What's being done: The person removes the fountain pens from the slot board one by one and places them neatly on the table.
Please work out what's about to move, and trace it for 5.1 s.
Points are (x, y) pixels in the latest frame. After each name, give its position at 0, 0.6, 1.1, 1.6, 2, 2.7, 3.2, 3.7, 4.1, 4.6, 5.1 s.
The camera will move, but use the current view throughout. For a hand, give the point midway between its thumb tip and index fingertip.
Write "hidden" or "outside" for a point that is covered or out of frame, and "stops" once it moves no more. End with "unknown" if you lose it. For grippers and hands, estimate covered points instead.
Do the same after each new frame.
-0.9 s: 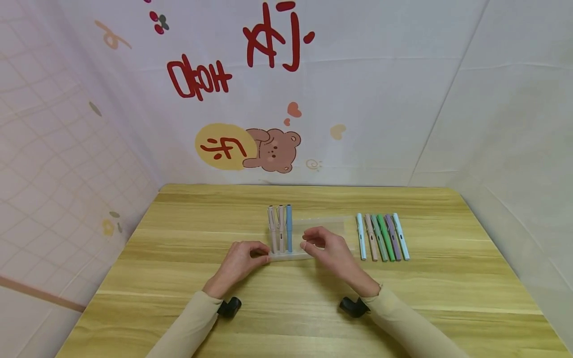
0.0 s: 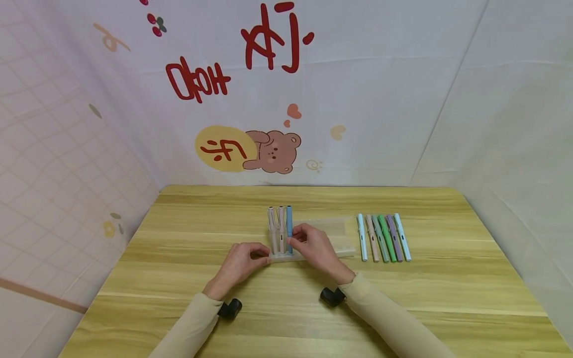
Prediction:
blue fountain pen: (289, 229) (289, 229) (292, 224) (297, 224) (306, 225) (327, 226) (343, 227) (362, 226) (377, 223) (394, 221) (408, 223)
right hand: (288, 239) (289, 238) (289, 232) (295, 231) (305, 231) (327, 233) (344, 233) (364, 231) (379, 230) (397, 225) (412, 226)

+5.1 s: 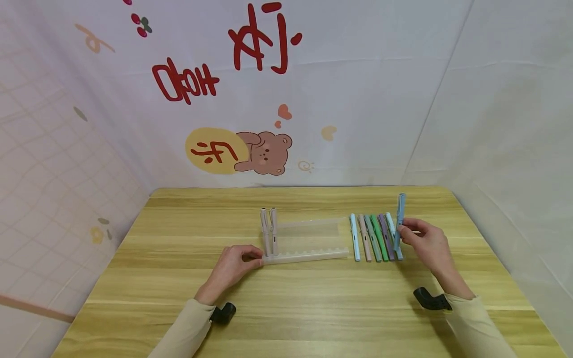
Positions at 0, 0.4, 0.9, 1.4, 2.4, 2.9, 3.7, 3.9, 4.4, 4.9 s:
blue fountain pen: (399, 222) (405, 225) (410, 227) (408, 231) (404, 233) stops
right hand: (403, 225) (409, 228) (414, 230) (412, 232) (408, 236) (407, 237) (409, 238) (410, 238) (414, 228) (402, 223)

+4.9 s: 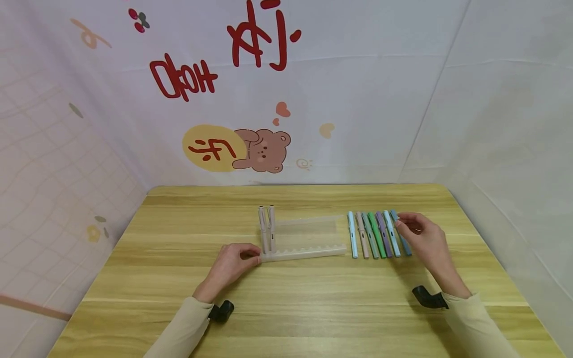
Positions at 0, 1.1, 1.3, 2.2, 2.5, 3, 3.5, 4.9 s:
right hand: (400, 221) (344, 227) (335, 229) (298, 235) (290, 237) (280, 238) (273, 238) (275, 230)

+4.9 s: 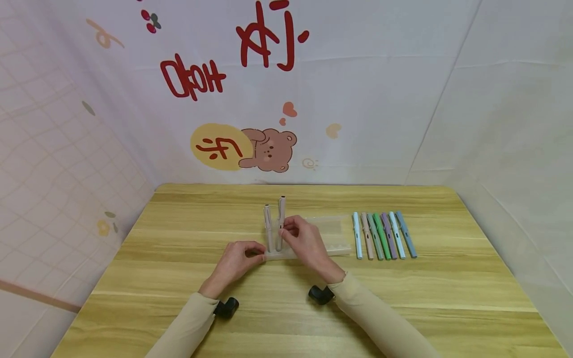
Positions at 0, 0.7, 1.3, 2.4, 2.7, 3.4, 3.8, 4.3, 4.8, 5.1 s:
pinkish beige fountain pen: (281, 223) (291, 217) (303, 216) (331, 213) (344, 211) (366, 209) (379, 207) (393, 206) (411, 208) (417, 210)
right hand: (280, 229) (290, 223) (301, 223) (330, 220) (343, 218) (365, 216) (378, 214) (393, 213) (412, 213) (420, 215)

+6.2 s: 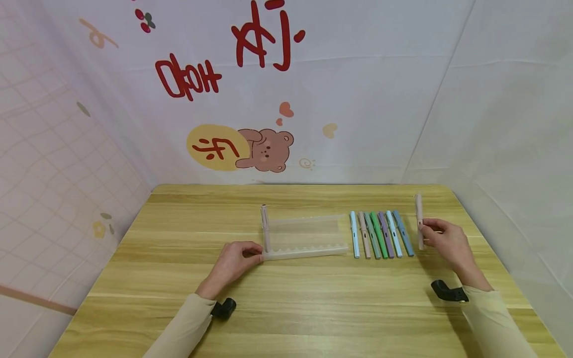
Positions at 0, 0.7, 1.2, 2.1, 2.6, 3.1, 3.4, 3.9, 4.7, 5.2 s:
pinkish beige fountain pen: (420, 221) (414, 231) (413, 233) stops
right hand: (423, 224) (420, 234) (417, 236) (417, 237) (419, 232) (415, 223) (406, 221) (366, 230) (307, 242) (284, 244)

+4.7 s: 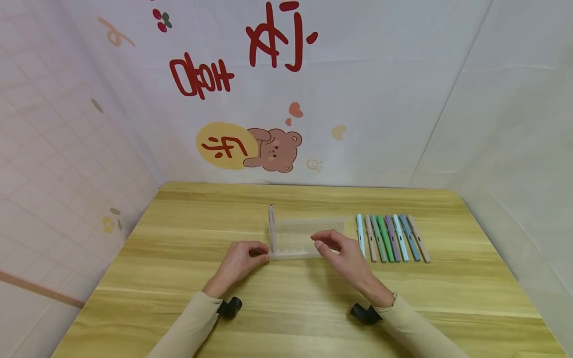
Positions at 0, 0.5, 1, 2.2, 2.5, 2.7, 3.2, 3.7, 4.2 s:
pale beige fountain pen: (273, 228) (273, 228) (273, 228) (272, 227) (273, 225) (274, 222) (277, 220) (280, 221) (287, 222)
right hand: (314, 242) (291, 243) (276, 238) (272, 239) (272, 234) (273, 230) (276, 230) (279, 231) (287, 233)

